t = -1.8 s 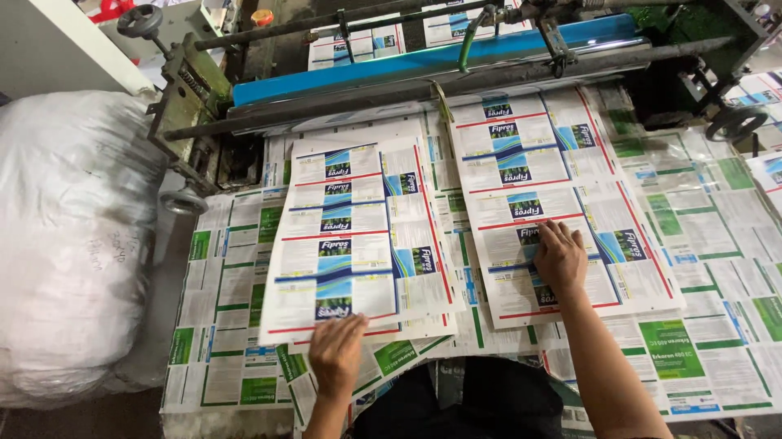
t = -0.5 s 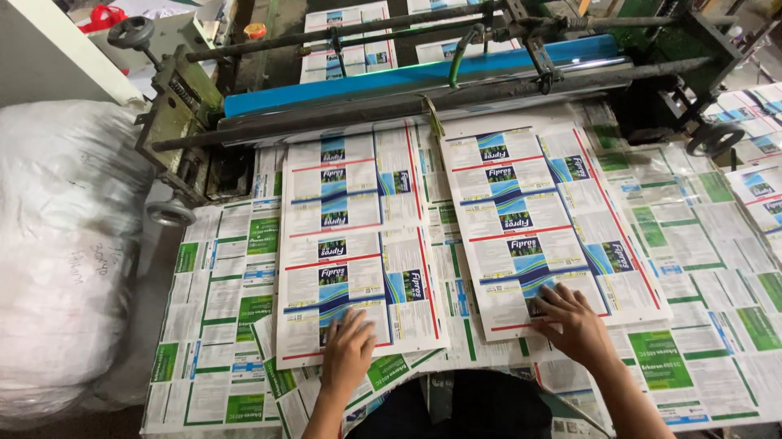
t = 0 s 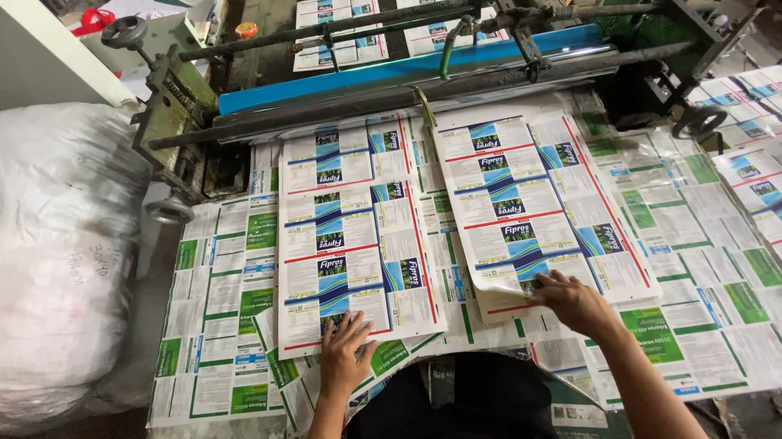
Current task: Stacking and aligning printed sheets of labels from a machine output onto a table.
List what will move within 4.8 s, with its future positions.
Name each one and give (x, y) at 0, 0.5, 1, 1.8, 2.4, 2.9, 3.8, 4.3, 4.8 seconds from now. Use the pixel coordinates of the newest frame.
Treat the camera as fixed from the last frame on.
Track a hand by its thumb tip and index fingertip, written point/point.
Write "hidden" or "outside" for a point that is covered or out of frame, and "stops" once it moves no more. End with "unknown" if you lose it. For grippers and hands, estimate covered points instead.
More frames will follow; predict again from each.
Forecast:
printed Fipres label sheet: (354, 250) (354, 250) (355, 238) (340, 230) (349, 225) (343, 217) (350, 163) stops
printed Fipres label sheet: (538, 205) (530, 190) (524, 170) (491, 124) (491, 124) (491, 124) hidden hidden hidden
printed Fipres label sheet: hidden hidden (547, 245) (547, 245) (547, 245) (547, 245) (558, 203) (528, 205) (523, 170)
left hand: (375, 341)/(371, 325) (365, 337)/(362, 336) (368, 335)/(364, 335) (347, 306)/(351, 302) (359, 313)/(367, 304) (355, 306)/(363, 299) (381, 352)/(376, 320) (376, 344)/(372, 327) (370, 336)/(368, 332)
right hand: (540, 304)/(536, 295) (567, 284)/(548, 276) (539, 278)/(523, 260) (526, 228)/(522, 211) (550, 304)/(550, 283) (538, 316)/(539, 293) (545, 289)/(535, 290) (560, 310)/(539, 296) (537, 257)/(522, 247)

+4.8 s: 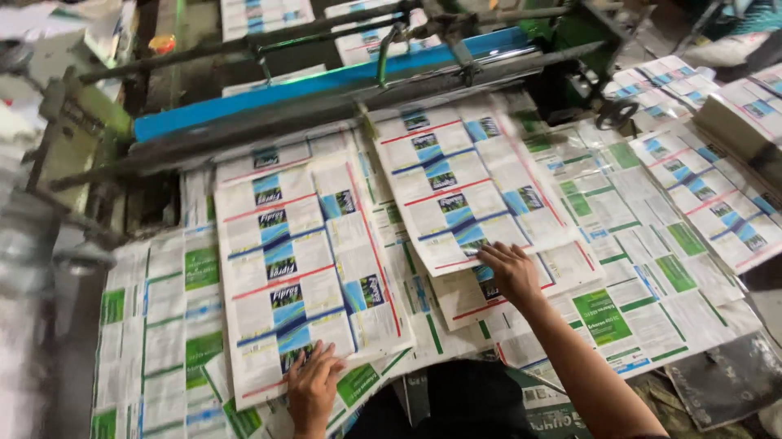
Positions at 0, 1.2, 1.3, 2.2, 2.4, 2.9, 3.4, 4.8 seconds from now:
printed Fipres label sheet: (305, 266) (284, 291) (281, 278) (308, 219) (317, 198) (314, 175) (314, 175) hidden
printed Fipres label sheet: hidden hidden hidden (351, 329) (351, 329) (351, 329) (351, 329) (289, 253)
printed Fipres label sheet: (470, 180) (435, 143) (435, 143) hidden hidden hidden hidden hidden
printed Fipres label sheet: (544, 278) (544, 278) (544, 278) (544, 278) (489, 212) (498, 213) (488, 203) (433, 135)
left hand: (339, 365)/(336, 361) (323, 375)/(333, 356) (324, 356)/(333, 340) (312, 290)/(322, 279) (317, 279)/(320, 264) (344, 364)/(343, 349) (336, 358)/(334, 344) (306, 337)/(308, 326)
right hand: (494, 259)/(479, 251) (504, 295)/(502, 269) (508, 301)/(507, 274) (502, 327)/(496, 291) (500, 319)/(493, 288) (512, 280)/(507, 282) (521, 307)/(501, 294) (478, 235)/(471, 220)

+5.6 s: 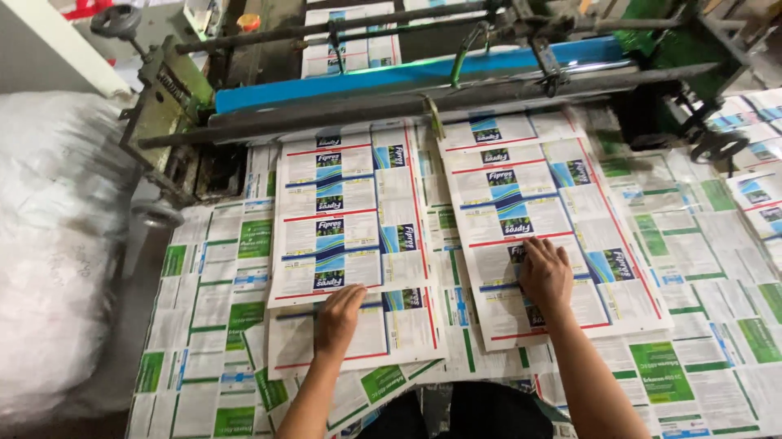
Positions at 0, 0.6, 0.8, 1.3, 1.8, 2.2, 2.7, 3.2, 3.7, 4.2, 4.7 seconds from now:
printed Fipres label sheet: (348, 207) (375, 176) (375, 176) (375, 176) (375, 176) hidden hidden hidden hidden hidden hidden
printed Fipres label sheet: (364, 327) (364, 327) (364, 327) (364, 327) (364, 327) (364, 327) (364, 327) (343, 262) (355, 243) (351, 197) (348, 174)
printed Fipres label sheet: (547, 232) (547, 232) (585, 239) (602, 249) (561, 231) (518, 215) (521, 183) (518, 150) (518, 150) (518, 150) hidden
printed Fipres label sheet: hidden hidden hidden hidden hidden hidden (571, 302) (571, 302) (571, 302) (571, 302) (569, 229)
left hand: (355, 304)/(362, 292) (369, 334)/(370, 319) (372, 356)/(370, 331) (362, 330)/(361, 316) (374, 347)/(368, 345) (373, 351)/(366, 350) (375, 353)/(368, 354) (364, 332)/(357, 338) (366, 336)/(375, 326) (367, 268)/(375, 264) (374, 331)/(371, 322)
right hand: (528, 255)/(526, 242) (536, 327)/(533, 296) (539, 348)/(536, 307) (552, 309)/(554, 314) (558, 335)/(541, 323) (543, 304)/(528, 292) (534, 267)/(516, 245) (534, 261)/(529, 237) (537, 254)/(532, 237) (537, 253)/(533, 241) (542, 312)/(542, 281)

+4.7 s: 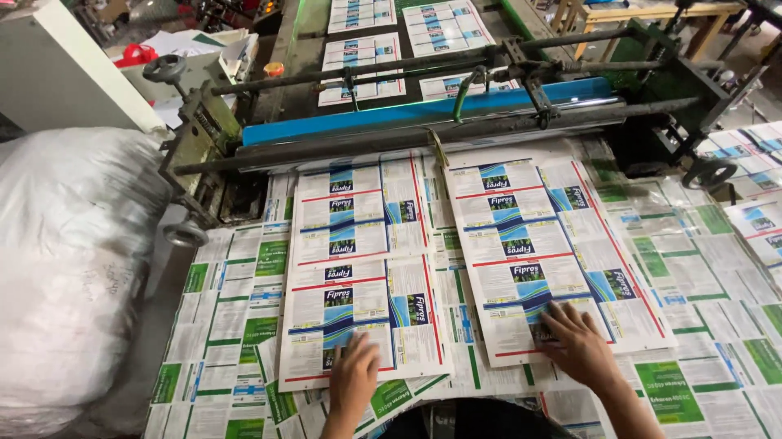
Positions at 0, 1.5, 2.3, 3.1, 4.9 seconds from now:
printed Fipres label sheet: (360, 311) (363, 265) (362, 263) (370, 226) (372, 158)
printed Fipres label sheet: (550, 250) (533, 203) (523, 165) (523, 165) hidden
printed Fipres label sheet: hidden (574, 296) (574, 296) (574, 296) (580, 232)
left hand: (379, 357)/(376, 347) (362, 374)/(360, 365) (343, 348)/(350, 335) (371, 307)/(379, 298) unknown
right hand: (545, 341)/(544, 310) (540, 310)/(526, 291) (535, 278)/(530, 258) (534, 272)/(532, 258) (558, 343)/(540, 329)

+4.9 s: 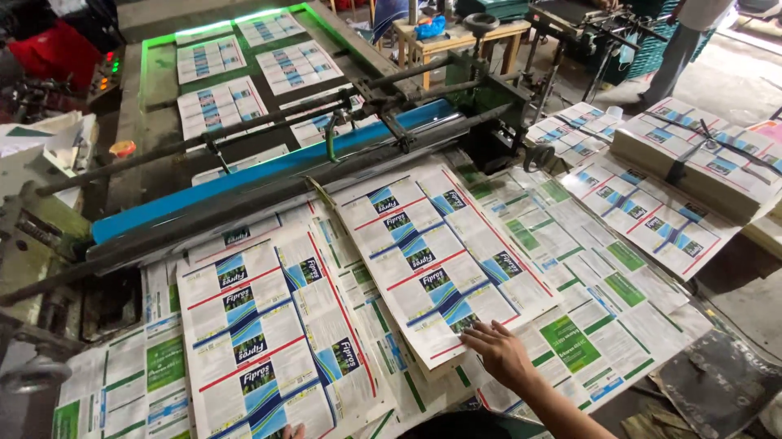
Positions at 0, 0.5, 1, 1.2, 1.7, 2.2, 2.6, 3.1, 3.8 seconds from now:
printed Fipres label sheet: (271, 335) (271, 335) (271, 335) (280, 345) (258, 330) (268, 311) (285, 279) (290, 263) (290, 263)
printed Fipres label sheet: (442, 254) (416, 216) (396, 204) (396, 204) (396, 204) (396, 204) hidden hidden hidden
printed Fipres label sheet: hidden (454, 278) (454, 278) (454, 278) (454, 278) (454, 278) (454, 278) (482, 262) (473, 267)
right hand: (480, 344)/(463, 337) (450, 301)/(437, 294) (434, 293)/(418, 275) (443, 301)/(433, 286) (439, 300)/(433, 287) (443, 300)/(437, 288) (444, 305)/(437, 290) (454, 334)/(447, 319) (469, 331)/(468, 333)

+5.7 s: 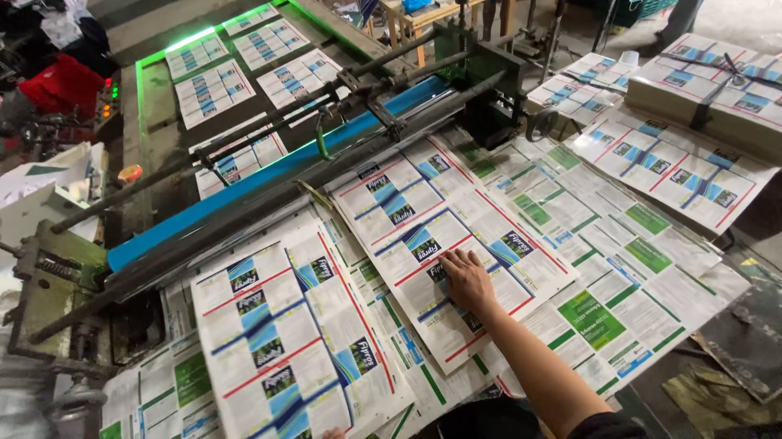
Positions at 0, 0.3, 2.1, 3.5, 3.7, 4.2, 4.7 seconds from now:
printed Fipres label sheet: hidden (288, 326) (271, 282) hidden hidden hidden hidden
printed Fipres label sheet: hidden hidden (295, 378) (293, 361) (292, 360) (289, 357) (286, 354)
printed Fipres label sheet: (474, 274) (474, 274) (455, 262) (407, 200) (407, 200) (407, 200) hidden
right hand: (448, 276)/(441, 256) (447, 277)/(441, 257) (485, 316)/(472, 312) (452, 284)/(434, 264) (452, 286)/(447, 264) (453, 293)/(452, 274) (455, 290)/(448, 273)

